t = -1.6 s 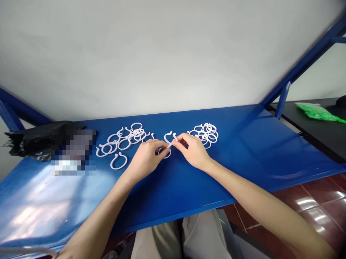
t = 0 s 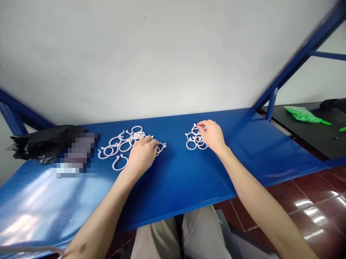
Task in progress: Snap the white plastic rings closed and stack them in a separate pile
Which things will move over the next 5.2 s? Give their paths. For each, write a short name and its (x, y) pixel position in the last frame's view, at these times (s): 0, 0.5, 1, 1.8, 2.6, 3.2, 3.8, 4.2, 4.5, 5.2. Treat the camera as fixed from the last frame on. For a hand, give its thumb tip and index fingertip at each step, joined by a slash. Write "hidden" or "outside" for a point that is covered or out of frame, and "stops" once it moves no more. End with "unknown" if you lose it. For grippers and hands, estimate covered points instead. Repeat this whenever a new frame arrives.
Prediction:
white plastic snap ring: (160, 149) (160, 149) (168, 148) (167, 142) (171, 148) (207, 129) hidden hidden hidden hidden
white plastic snap ring: hidden (158, 144) (160, 142) hidden hidden (153, 150) (161, 150) (165, 155) (172, 149) (169, 148)
left hand: (156, 145)/(158, 145) (153, 142)/(152, 143) (155, 139)/(151, 143) (167, 140)/(167, 143) (170, 146)/(170, 148) (151, 147)/(155, 143) (157, 144)/(158, 141) (162, 148)/(163, 149) (168, 147)/(170, 148) (169, 143)/(168, 146)
right hand: (199, 126)/(197, 126) (194, 126)/(192, 129) (169, 152)/(169, 155) (173, 151)/(169, 150) (173, 149)/(168, 150) (204, 125)/(202, 123) (184, 136)/(182, 134) (167, 162)/(165, 162) (173, 143)/(172, 144) (174, 145)/(172, 147)

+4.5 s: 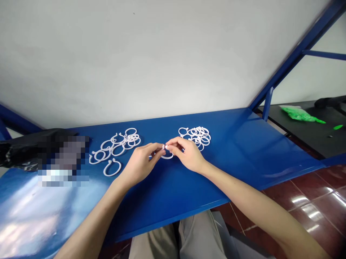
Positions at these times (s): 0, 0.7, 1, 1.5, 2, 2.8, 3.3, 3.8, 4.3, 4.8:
white plastic snap ring: (167, 152) (164, 151) (165, 153) (202, 129) hidden hidden hidden hidden hidden hidden
white plastic snap ring: hidden hidden hidden (152, 150) (158, 151) (167, 152) (176, 142) (202, 132) hidden hidden
left hand: (163, 150)/(166, 150) (164, 145)/(163, 148) (165, 148)/(164, 153) (147, 149)/(152, 144) (153, 147)/(153, 150) (163, 150)/(165, 149) (155, 142)/(156, 141) (140, 145)/(138, 141) (139, 141)/(139, 141) (139, 138)/(138, 139)
right hand: (167, 146)/(167, 146) (169, 148)/(167, 149) (170, 152)/(165, 156) (199, 126)/(196, 125) (192, 128)/(190, 129) (170, 149)/(169, 153) (179, 137)/(176, 138) (201, 127)/(198, 128) (198, 127)/(196, 126) (195, 127)/(194, 127)

